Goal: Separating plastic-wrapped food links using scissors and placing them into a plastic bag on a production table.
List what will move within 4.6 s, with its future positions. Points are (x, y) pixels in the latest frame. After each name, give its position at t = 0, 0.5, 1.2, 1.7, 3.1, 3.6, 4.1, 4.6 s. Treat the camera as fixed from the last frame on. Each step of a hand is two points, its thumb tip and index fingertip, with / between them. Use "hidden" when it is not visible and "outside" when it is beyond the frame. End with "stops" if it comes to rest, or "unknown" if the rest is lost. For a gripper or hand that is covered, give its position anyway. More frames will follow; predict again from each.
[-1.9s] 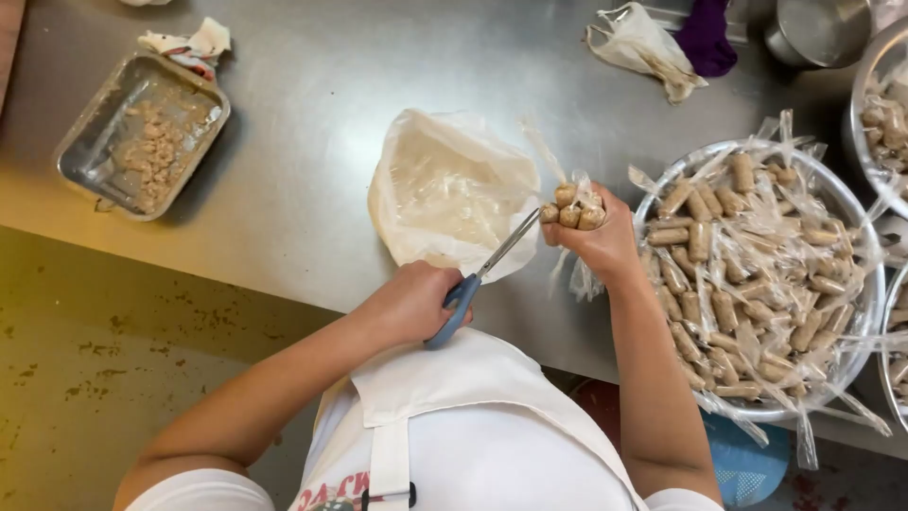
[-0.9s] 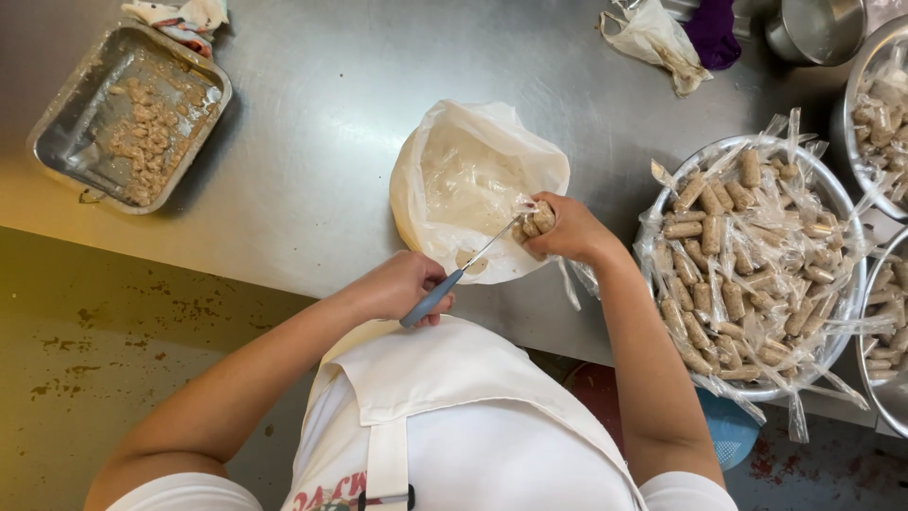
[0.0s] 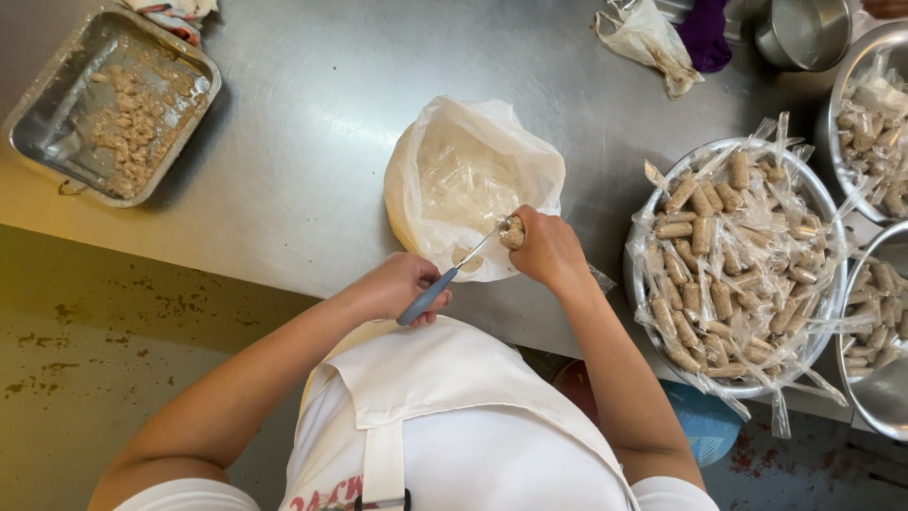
blue-handled scissors: (457, 268) (453, 267) (511, 281) (507, 276) (493, 271) (477, 260) (474, 253) (489, 242)
bunch of plastic-wrapped food links: (514, 233) (525, 224) (611, 169) (590, 182) (564, 200) (558, 207) (679, 244) hidden
left hand: (449, 303)/(444, 304) (451, 305)/(440, 305) (508, 325)/(505, 339) (511, 304)/(506, 322) (498, 298)/(492, 313) (484, 280)/(481, 299) (476, 276)/(482, 292) (494, 267)/(495, 281)
right hand: (520, 255)/(515, 231) (528, 249)/(524, 220) (612, 157)/(609, 146) (593, 171)/(590, 161) (569, 190)/(566, 181) (561, 198)/(559, 188) (700, 253)/(682, 217) (786, 305)/(780, 290)

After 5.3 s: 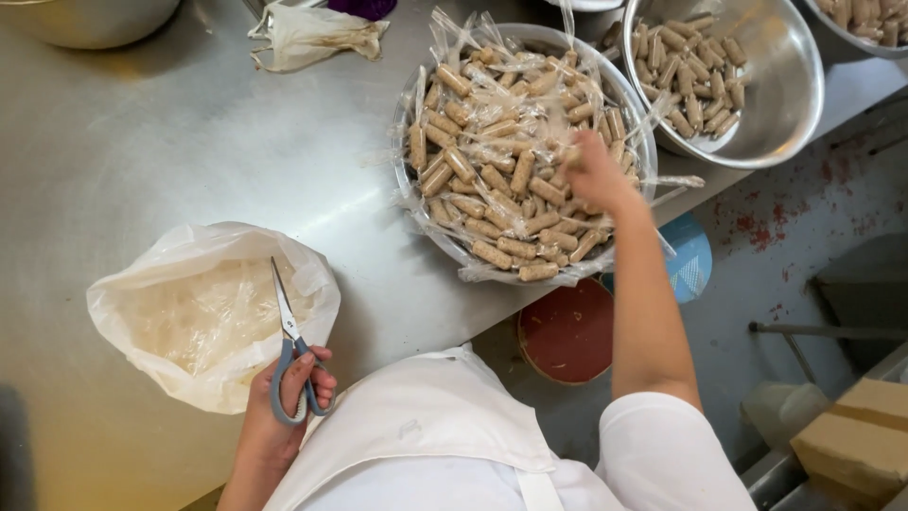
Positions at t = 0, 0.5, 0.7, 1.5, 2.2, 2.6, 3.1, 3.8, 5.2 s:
blue-handled scissors: (291, 335) (348, 314) (352, 307) (353, 303) (351, 302) (469, 229) (423, 251) (317, 304) (242, 388)
bunch of plastic-wrapped food links: (570, 156) (620, 120) (659, 93) (542, 193) (605, 146) (497, 223) (537, 173) (567, 146) (277, 290)
left hand: (312, 352)/(327, 356) (368, 328)/(379, 335) (370, 323)/(383, 328) (374, 316)/(387, 324) (378, 319)/(384, 326) (486, 257)/(470, 228) (450, 278)/(438, 261) (358, 327)/(338, 309) (254, 430)/(247, 426)
right hand: (573, 178)/(569, 144) (613, 112)/(622, 82) (632, 84)/(664, 39) (529, 217)/(545, 190) (600, 120)/(608, 130) (488, 191)/(483, 195) (514, 187)/(536, 182) (561, 161)/(576, 131) (297, 303)/(277, 282)

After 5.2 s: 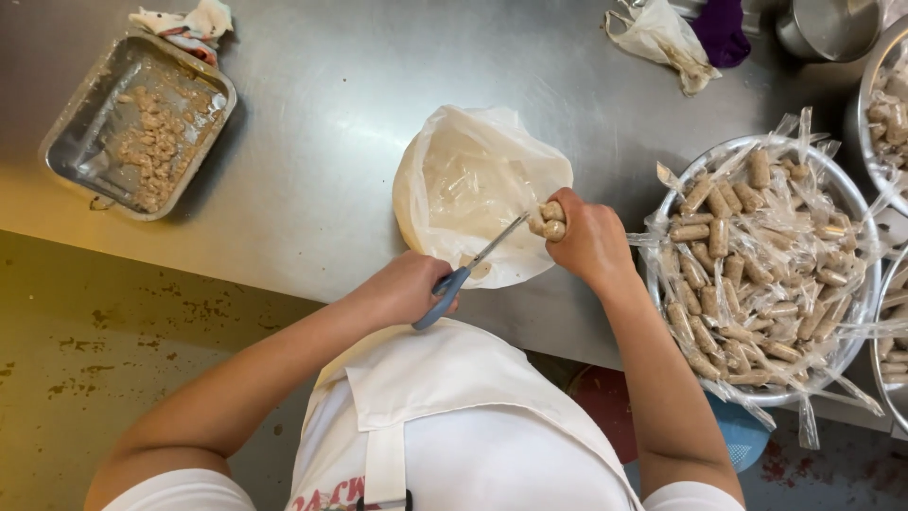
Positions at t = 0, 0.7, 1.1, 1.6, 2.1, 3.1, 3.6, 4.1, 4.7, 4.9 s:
blue-handled scissors: (468, 268) (470, 274) (463, 274) (460, 270) (455, 262) (509, 283) (505, 276) (501, 264) stops
bunch of plastic-wrapped food links: (549, 220) (544, 221) (541, 229) (533, 235) (596, 184) (590, 196) (583, 198) (569, 202) (574, 211) (571, 214)
left hand: (458, 307)/(443, 297) (459, 315)/(453, 306) (455, 313)/(446, 306) (451, 303)/(446, 310) (460, 298)/(461, 302) (512, 312)/(515, 333) (511, 308)/(507, 325) (507, 290)/(502, 308) (504, 307)/(503, 323) (507, 297)/(505, 313)
right hand: (555, 242)/(554, 214) (557, 229)/(558, 211) (555, 220)/(545, 210) (544, 228)/(534, 222) (555, 188)/(575, 196) (580, 191)/(601, 173) (578, 189)/(589, 172) (567, 190)/(565, 182) (558, 197)/(576, 193) (555, 199)/(577, 195)

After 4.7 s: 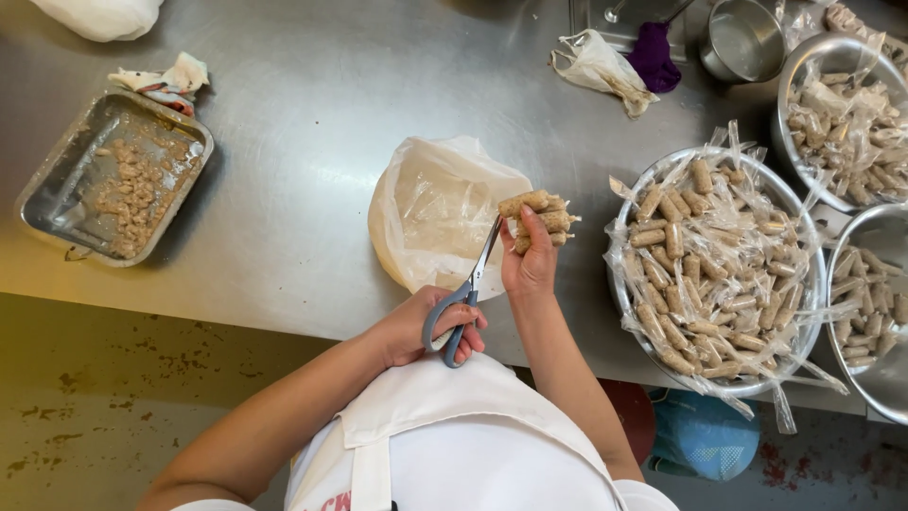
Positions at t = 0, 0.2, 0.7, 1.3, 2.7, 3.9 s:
blue-handled scissors: (472, 282) (472, 276) (469, 276) (438, 155) (404, 158) (528, 245)
bunch of plastic-wrapped food links: (538, 220) (536, 223) (567, 233) hidden hidden hidden
bunch of plastic-wrapped food links: hidden hidden hidden hidden (693, 292) (759, 310)
left hand: (480, 311)/(481, 328) (482, 301)/(482, 318) (480, 293)/(480, 310) (433, 199)/(431, 144) (418, 187)/(403, 146) (522, 266)/(529, 232)
right hand: (522, 208)/(538, 204) (519, 211)/(539, 206) (568, 221)/(568, 222) (601, 196)/(607, 180) (689, 304)/(694, 289) (774, 333)/(765, 312)

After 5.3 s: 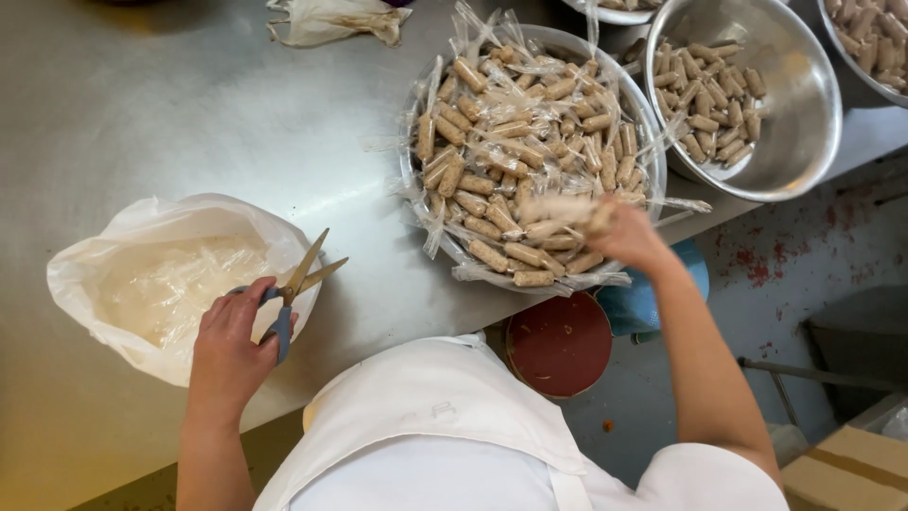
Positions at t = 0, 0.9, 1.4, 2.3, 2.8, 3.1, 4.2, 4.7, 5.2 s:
blue-handled scissors: (288, 294) (255, 365) (193, 370) (167, 375) (183, 373) (132, 383) (188, 373) (173, 373) (173, 362)
bunch of plastic-wrapped food links: (579, 216) (323, 223) (248, 261) (249, 255) (250, 272) (244, 272) (222, 230) (247, 223) (237, 230)
left hand: (297, 316)/(273, 281) (279, 407)/(266, 397) (212, 412)/(209, 415) (181, 420)/(190, 416) (198, 413)/(205, 411) (147, 418)/(163, 418) (202, 404)/(224, 413) (194, 398)/(214, 410) (192, 382)/(210, 396)
right hand: (584, 239)/(588, 213) (305, 261)/(298, 229) (261, 292)/(249, 264) (268, 260)/(256, 243) (264, 259)/(241, 250) (249, 267)/(228, 262) (212, 223)/(200, 206) (229, 220)/(224, 196) (215, 223)/(213, 203)

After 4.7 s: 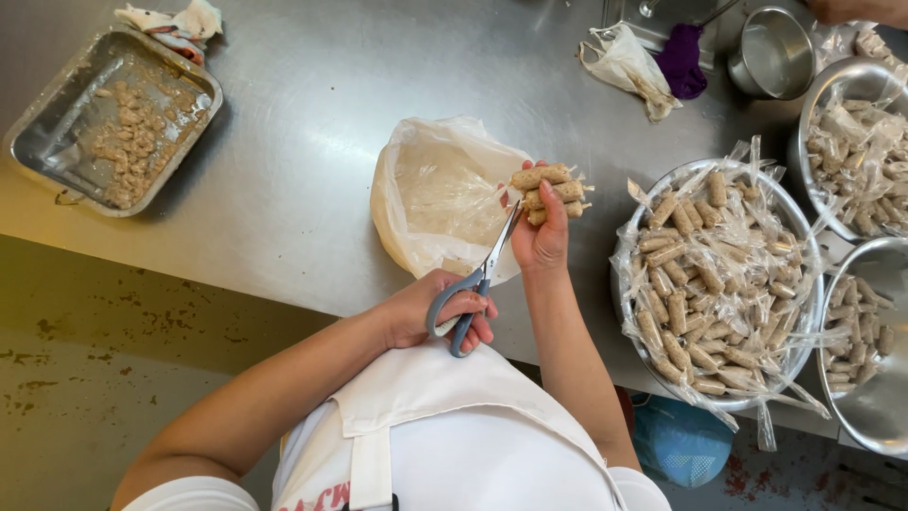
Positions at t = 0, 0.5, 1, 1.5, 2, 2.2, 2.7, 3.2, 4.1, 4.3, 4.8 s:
blue-handled scissors: (484, 271) (478, 261) (472, 259) (468, 262) (404, 225) (435, 181) (483, 147) (464, 171) (513, 235) (524, 235) (555, 256)
bunch of plastic-wrapped food links: (549, 193) (550, 195) (543, 201) (545, 211) outside hidden hidden hidden hidden hidden hidden
bunch of plastic-wrapped food links: hidden hidden hidden hidden hidden hidden hidden hidden (685, 341) (759, 351) (763, 351)
left hand: (492, 301)/(490, 317) (486, 286)/(481, 303) (480, 281)/(476, 298) (476, 281)/(472, 299) (410, 252)/(412, 264) (449, 217)/(446, 219) (486, 176)/(481, 155) (464, 207)/(471, 179) (508, 267)/(515, 236) (520, 268)/(523, 237) (549, 286)/(556, 253)
right hand: (547, 184)/(545, 162) (547, 182)/(544, 164) (538, 184)/(536, 177) (537, 196)/(546, 197) outside (648, 199)/(647, 187) (598, 210)/(617, 186) (714, 358)/(721, 336) (694, 364)/(692, 347) (756, 377)/(764, 360) (780, 383)/(778, 345)

